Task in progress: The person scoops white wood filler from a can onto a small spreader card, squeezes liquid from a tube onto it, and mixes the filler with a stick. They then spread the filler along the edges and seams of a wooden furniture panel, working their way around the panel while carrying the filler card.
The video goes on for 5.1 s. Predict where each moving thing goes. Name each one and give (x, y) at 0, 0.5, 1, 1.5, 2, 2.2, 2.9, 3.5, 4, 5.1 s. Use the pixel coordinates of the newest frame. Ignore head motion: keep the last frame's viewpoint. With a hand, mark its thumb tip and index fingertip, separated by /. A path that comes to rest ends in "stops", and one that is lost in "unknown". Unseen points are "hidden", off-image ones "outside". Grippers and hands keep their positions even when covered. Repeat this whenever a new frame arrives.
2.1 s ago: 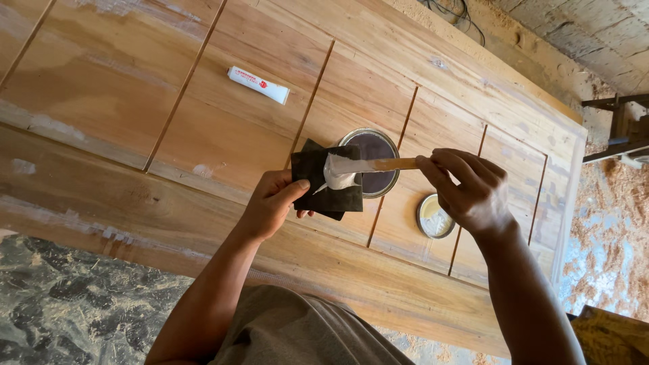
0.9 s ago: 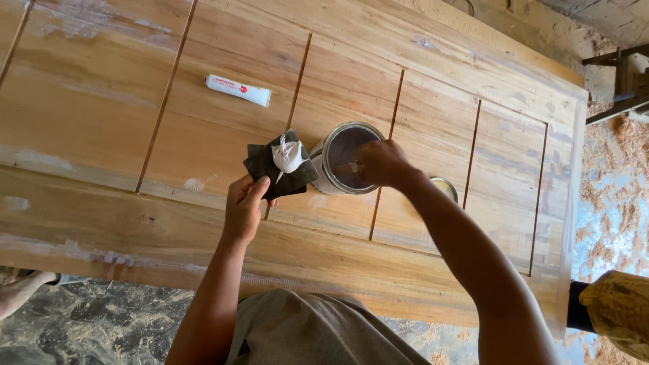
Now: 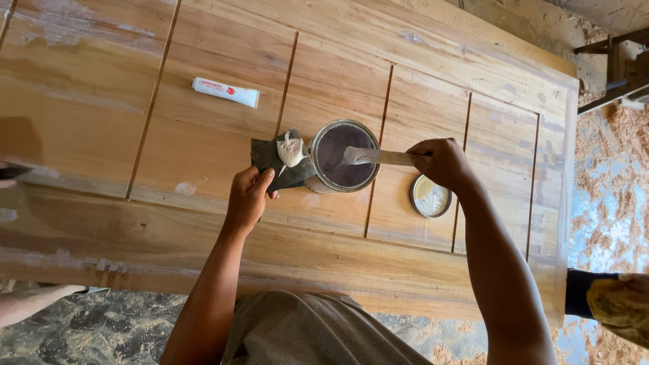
dark spreader card with white filler: (283, 160) (280, 161) (290, 159) (331, 160) (358, 144) (353, 136) (350, 137) (335, 152) (326, 164) (327, 159)
plain dark scraper card: (280, 163) (278, 164) (287, 160) (329, 164) (355, 146) (352, 139) (347, 140) (333, 155) (321, 165) (318, 150)
wooden stirring stick: (387, 157) (386, 160) (421, 142) (401, 149) (405, 138) (408, 136) (416, 142) (402, 156) (374, 167) (379, 183)
left hand: (272, 170)/(276, 182) (270, 171)/(274, 183) (280, 168)/(281, 179) (308, 170)/(316, 181) (332, 153)/(345, 162) (329, 145)/(340, 151) (330, 144)/(338, 156) (311, 161)/(317, 171) (299, 170)/(310, 169) (299, 162)/(311, 160)
right hand: (414, 158)/(412, 153) (411, 162)/(408, 157) (448, 149)/(441, 141) (438, 148)/(436, 144) (443, 149)/(430, 137) (452, 155)/(435, 142) (460, 162)/(450, 143) (423, 179)/(414, 171) (379, 188)/(370, 174) (400, 207)/(395, 190)

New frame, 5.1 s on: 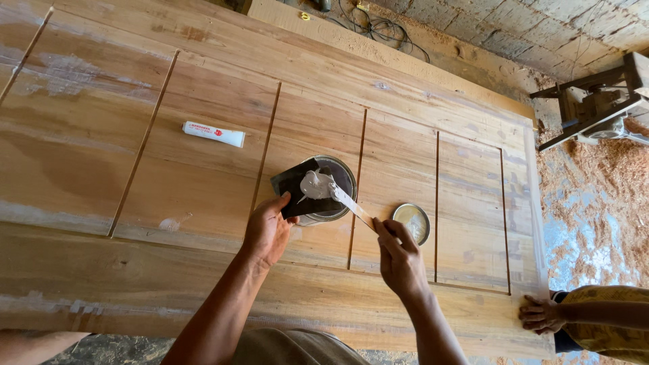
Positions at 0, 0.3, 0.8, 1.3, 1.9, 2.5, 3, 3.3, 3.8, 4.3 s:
dark spreader card with white filler: (310, 192) (311, 189) (307, 189) (307, 190) (285, 180) (217, 214) (222, 216) (206, 212) (201, 212) (207, 220)
plain dark scraper card: (301, 184) (301, 183) (299, 179) (294, 178) (275, 172) (216, 210) (219, 213) (203, 209) (198, 210) (203, 216)
wooden stirring stick: (360, 213) (366, 211) (377, 221) (337, 233) (403, 235) (432, 243) (428, 197) (302, 213) (280, 204) (320, 168)
round metal can lid: (410, 224) (410, 224) (410, 224) (410, 224) (410, 224) (404, 229) (409, 200) (336, 182) (322, 182) (322, 181)
left hand: (284, 195)/(295, 193) (287, 193)/(295, 198) (282, 191)/(293, 190) (284, 196)/(291, 194) (263, 191)/(270, 184) (199, 225)/(213, 212) (204, 225)/(215, 214) (188, 220)/(201, 207) (184, 218)/(195, 207) (190, 229)/(200, 213)
right hand: (381, 235)/(375, 219) (395, 233)/(388, 217) (379, 237)/(369, 228) (337, 246)/(324, 240) (393, 244)/(389, 242) (411, 246)/(413, 251) (403, 207)/(410, 209) (327, 213)/(325, 217) (299, 209)/(303, 209) (312, 178)/(328, 162)

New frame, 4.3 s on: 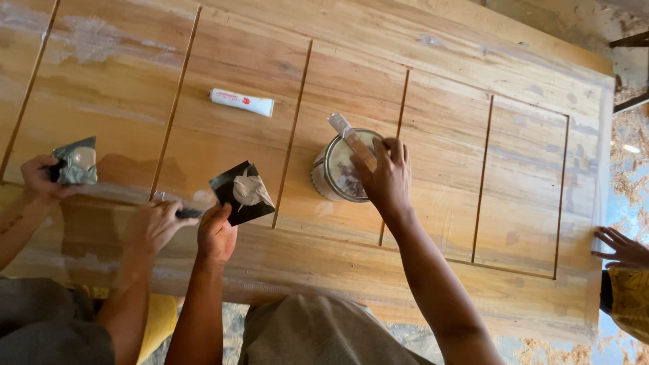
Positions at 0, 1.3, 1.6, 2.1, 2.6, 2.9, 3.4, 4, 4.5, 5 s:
dark spreader card with white filler: (242, 194) (327, 268) (399, 293) (415, 302) (427, 304) (420, 282) (437, 282) (437, 276) (397, 281) (412, 283)
plain dark scraper card: (238, 190) (324, 255) (411, 290) (417, 292) (425, 288) (458, 303) (475, 331) (462, 320) (451, 331) (432, 327)
white tube with red label: (242, 101) (408, 267) (452, 287) (453, 322) (465, 321) (485, 337) (477, 355) (474, 355) outside (468, 349)
left hand: (226, 203)/(235, 187) (308, 266)/(316, 258) (383, 283)/(384, 291) (401, 293)/(413, 294) (415, 295)/(418, 301) (406, 275)/(411, 281) (416, 277)/(423, 284) (418, 270)/(424, 279) (394, 274)/(386, 281) (417, 276)/(404, 266)
right hand: (348, 155)/(366, 137) (386, 267)/(384, 259) (438, 284)/(432, 279) (441, 322)/(435, 302) (445, 311)/(447, 303) (463, 315)/(469, 316) (471, 327)/(484, 333) (454, 334)/(469, 336) (459, 347)/(462, 352) (449, 340)/(453, 338)

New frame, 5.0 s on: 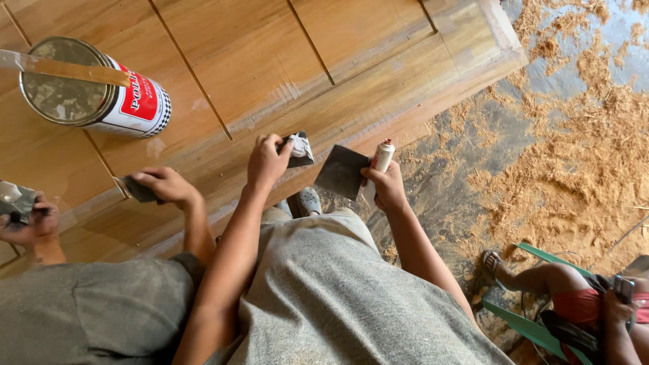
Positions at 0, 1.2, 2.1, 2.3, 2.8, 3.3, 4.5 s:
plain dark scraper card: (343, 171) (361, 199) (487, 153) (492, 143) (488, 134) (486, 133) (444, 138)
white tube with red label: (380, 165) (313, 270) (450, 177) (457, 168) (451, 158) (440, 158) (362, 150)
left hand: (293, 141)/(280, 141) (301, 264)/(291, 233) (442, 186)/(435, 165) (448, 179)/(441, 162) (442, 167)/(436, 156) (431, 165)/(426, 154) (367, 148)/(361, 142)
right hand: (363, 171)/(368, 166) (378, 192)/(362, 171) (493, 140)/(479, 141) (493, 131)/(480, 132) (487, 123)/(477, 123) (483, 122)/(474, 120) (448, 118)/(434, 118)

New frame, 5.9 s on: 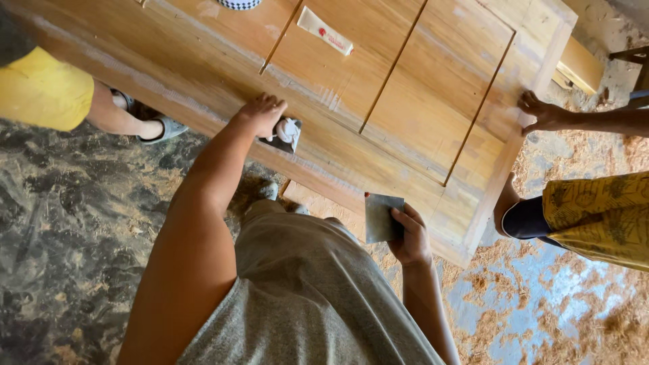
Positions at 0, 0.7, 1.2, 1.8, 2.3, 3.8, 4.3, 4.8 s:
dark spreader card with white filler: (282, 133) (197, 189) (34, 279) outside outside hidden hidden hidden
plain dark scraper card: (384, 218) (308, 188) (54, 210) outside outside hidden hidden hidden
left hand: (269, 133)/(281, 105) (181, 199)/(182, 185) outside/(17, 271) outside outside unknown
right hand: (396, 213)/(384, 200) (310, 185)/(295, 170) (38, 202)/(32, 202) outside outside unknown

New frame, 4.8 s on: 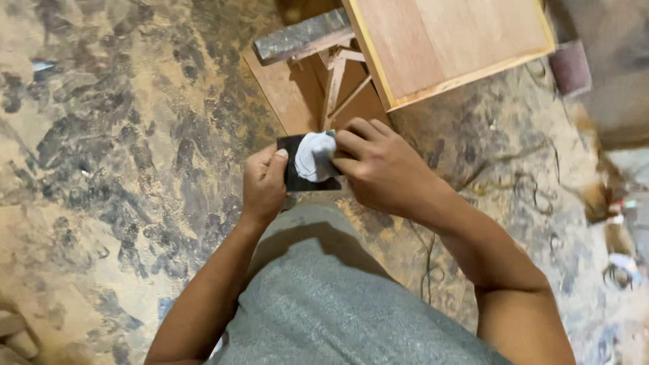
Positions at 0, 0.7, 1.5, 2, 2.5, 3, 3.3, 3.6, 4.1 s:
dark spreader card with white filler: (309, 162) (318, 64) (335, 81) (336, 88) (343, 87) (360, 82) (363, 80) (364, 69) (362, 98)
plain dark scraper card: (327, 157) (340, 79) (361, 104) (331, 99) (386, 93) (377, 124) (389, 138) (399, 125) (383, 144)
left hand: (281, 147)/(299, 149) (303, 41)/(321, 53) (326, 54)/(337, 72) (327, 64)/(334, 82) (327, 63)/(331, 77) (343, 58)/(352, 71) (346, 55)/(350, 65) (350, 42)/(351, 51) (359, 64)/(357, 75)
right hand: (349, 180)/(340, 170) (333, 91)/(330, 73) (350, 110)/(348, 101) (346, 118)/(343, 90) (371, 100)/(370, 87) (367, 145)/(371, 102) (386, 168)/(384, 117) (401, 136)/(408, 115) (406, 131)/(399, 123)

